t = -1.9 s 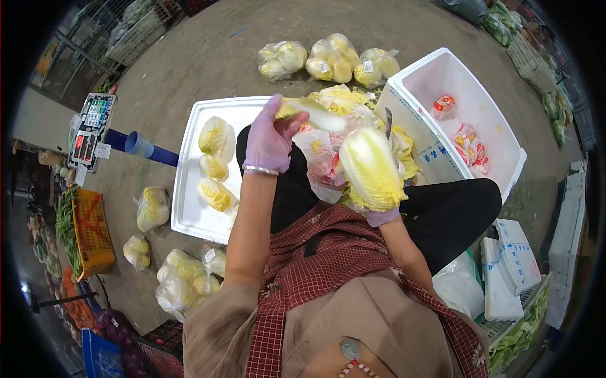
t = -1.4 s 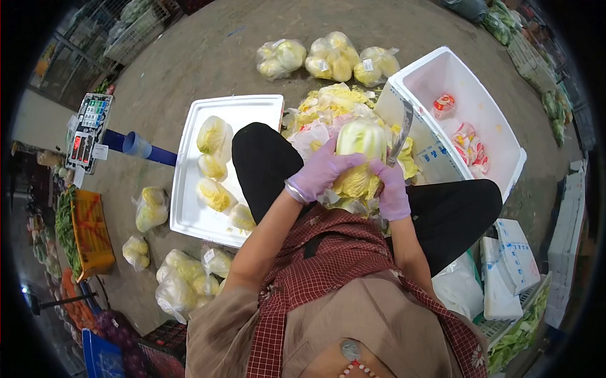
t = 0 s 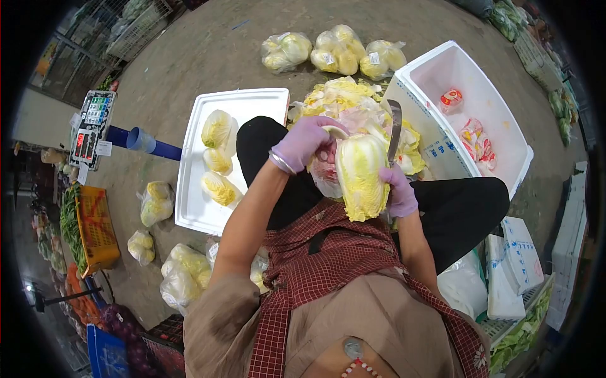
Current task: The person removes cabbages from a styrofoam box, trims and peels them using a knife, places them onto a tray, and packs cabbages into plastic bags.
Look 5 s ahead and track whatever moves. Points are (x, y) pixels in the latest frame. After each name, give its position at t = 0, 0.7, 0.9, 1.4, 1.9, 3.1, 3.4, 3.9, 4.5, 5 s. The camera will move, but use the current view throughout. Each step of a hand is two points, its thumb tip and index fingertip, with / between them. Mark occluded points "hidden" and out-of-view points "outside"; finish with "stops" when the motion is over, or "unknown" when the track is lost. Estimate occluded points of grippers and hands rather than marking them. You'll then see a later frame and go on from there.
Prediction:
pale yellow napa cabbage: (363, 176) (344, 170) (351, 174) (344, 174) (325, 166) (217, 152) (243, 175) (239, 162) (239, 168) (239, 168)
curved knife: (394, 134) (384, 129) (424, 120) (361, 127) (384, 125) (413, 125) (482, 96) (490, 106) (455, 113) (450, 117)
left hand: (329, 140)/(344, 137) (327, 132)/(358, 145) (318, 134)/(360, 143) (336, 138)/(354, 145) (278, 132)/(337, 135) (188, 137)/(200, 136) (245, 151)/(228, 160) (242, 161)/(228, 159) (233, 155)/(231, 156) (261, 142)/(259, 130)
right hand: (378, 172)/(364, 151) (367, 162)/(367, 145) (394, 154)/(381, 149) (360, 171)/(370, 142) (382, 151)/(397, 137) (417, 156)/(419, 148) (473, 128)/(483, 111) (487, 129)/(489, 121) (468, 132)/(471, 116) (465, 136)/(468, 119)

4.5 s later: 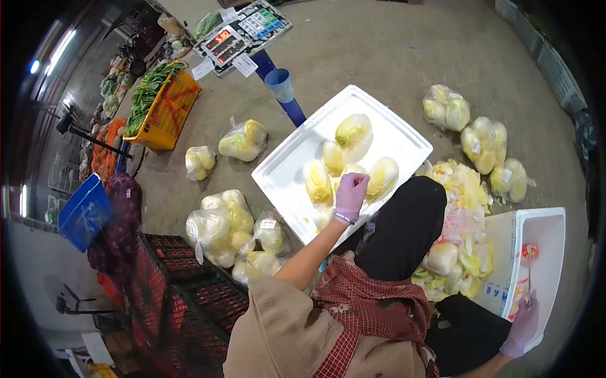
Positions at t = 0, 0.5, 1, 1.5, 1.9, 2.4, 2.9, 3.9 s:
curved knife: (529, 282) (523, 289) (513, 289) (511, 288) (513, 291) (506, 277) (488, 268) (461, 254)
left hand: (367, 180)/(363, 178) (435, 227)/(444, 220) (449, 274)/(453, 270) (445, 282)/(447, 280) (444, 263)/(449, 260) (434, 249)/(440, 246) (317, 220)/(305, 222) (304, 228)/(299, 229)
right hand: (525, 302)/(535, 292) (522, 304)/(532, 293) (519, 303)/(529, 295) (517, 304)/(528, 296) (516, 304)/(527, 295) (514, 292)/(524, 277) (476, 282)/(483, 276) (461, 261)/(462, 265)

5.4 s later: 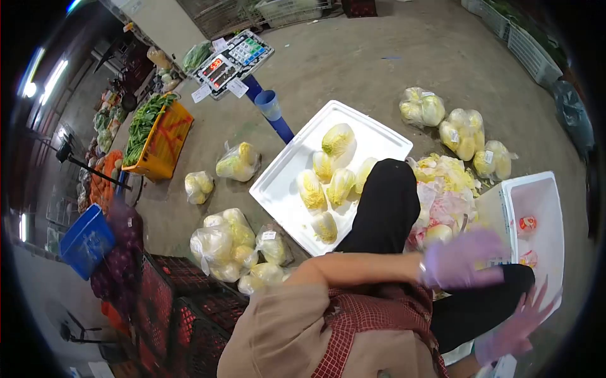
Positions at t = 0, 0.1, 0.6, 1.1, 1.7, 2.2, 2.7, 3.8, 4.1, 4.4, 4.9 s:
left hand: (488, 274)/(498, 251) (487, 328)/(498, 309) (474, 352)/(478, 351) (532, 269)/(534, 255) (518, 239)/(518, 231) (511, 231)/(509, 224) (507, 232)/(505, 227) (504, 246)/(501, 241) (507, 254)/(503, 248) (509, 266)/(506, 261) (496, 248)/(495, 243)
right hand: (534, 347)/(555, 294) (531, 334)/(552, 282) (525, 324)/(528, 301) outside outside outside outside outside outside (455, 372)/(451, 372) (435, 373)/(432, 374)

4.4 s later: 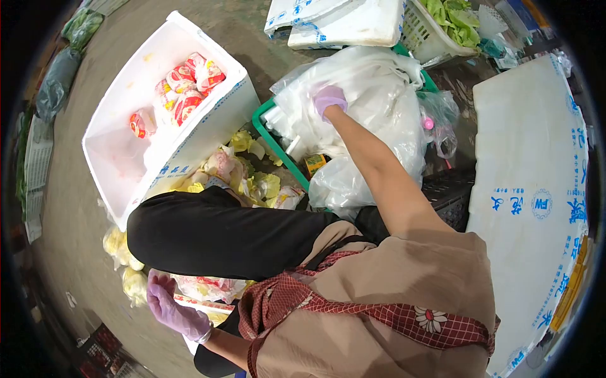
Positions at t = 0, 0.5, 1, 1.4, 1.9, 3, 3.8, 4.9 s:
clear plastic bag: (346, 99) (346, 105) (247, 133) (140, 317) (163, 319) (171, 294) (171, 285) (154, 353)
left hand: (152, 285)/(153, 274) (158, 305)/(157, 294) (163, 294)/(149, 281) (156, 350)/(146, 341) (164, 353)/(160, 342) (162, 342)/(159, 327) (157, 335)/(153, 320) (163, 355)/(155, 342)
right hand: (317, 96)/(321, 97) (334, 110)/(338, 111) (208, 137)/(208, 136) (141, 328)/(130, 318) (119, 227)/(124, 226) (135, 219)/(139, 217) (172, 207)/(176, 196) (111, 271)/(117, 263)

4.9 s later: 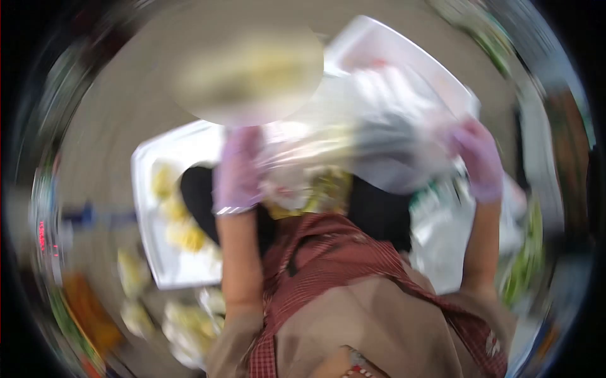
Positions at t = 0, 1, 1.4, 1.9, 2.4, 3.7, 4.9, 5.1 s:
clear plastic bag: (355, 137) (443, 239) (444, 261) (462, 252) (477, 254) stops
clear plastic bag: hidden hidden hidden hidden (413, 277) (417, 271) (464, 247) (460, 182)
left hand: (247, 125)/(254, 113) (438, 250)/(434, 250) (437, 250)/(434, 249) (471, 213)/(475, 188) (553, 201)/(571, 126) (545, 200)/(534, 51) (443, 222)/(459, 194) (441, 156)/(436, 157)
right hand: (459, 132)/(455, 134) (453, 245)/(458, 247) (461, 286)/(463, 287) (474, 238)/(481, 236) (436, 285)/(436, 285) (435, 258)/(434, 259) (459, 216)/(454, 220) (487, 168)/(481, 161)

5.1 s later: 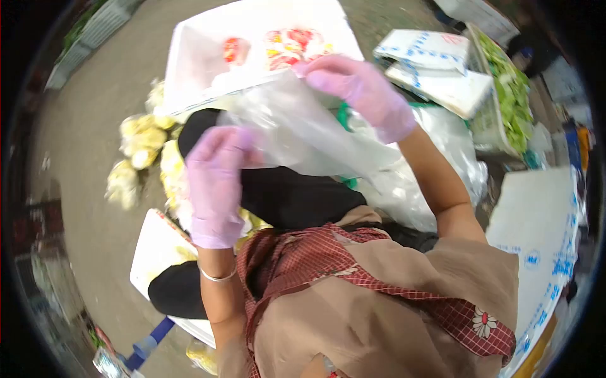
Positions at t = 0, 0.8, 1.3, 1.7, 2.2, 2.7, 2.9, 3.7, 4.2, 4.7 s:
pale yellow napa cabbage: hidden hidden hidden (169, 288) (169, 288) (169, 288) (169, 288) (169, 288) (179, 267) (159, 272)
clear plastic bag: (298, 132) (134, 221) (109, 336) outside outside (201, 377) (179, 372) (172, 331) (168, 316) (167, 318)
left hand: (244, 137)/(248, 138) (86, 268)/(94, 267) outside/(105, 367) outside outside outside (176, 364)/(180, 361) (162, 346)/(166, 349) (161, 326)/(164, 323) (157, 330)/(160, 327)
right hand: (320, 82)/(312, 78) (196, 145)/(215, 132) (118, 254)/(144, 244) (145, 348)/(162, 333) (154, 342)/(174, 359) (169, 351)/(170, 347) (169, 365)/(169, 358) (144, 311)/(140, 295) (174, 277)/(160, 249) (142, 269)/(151, 280)

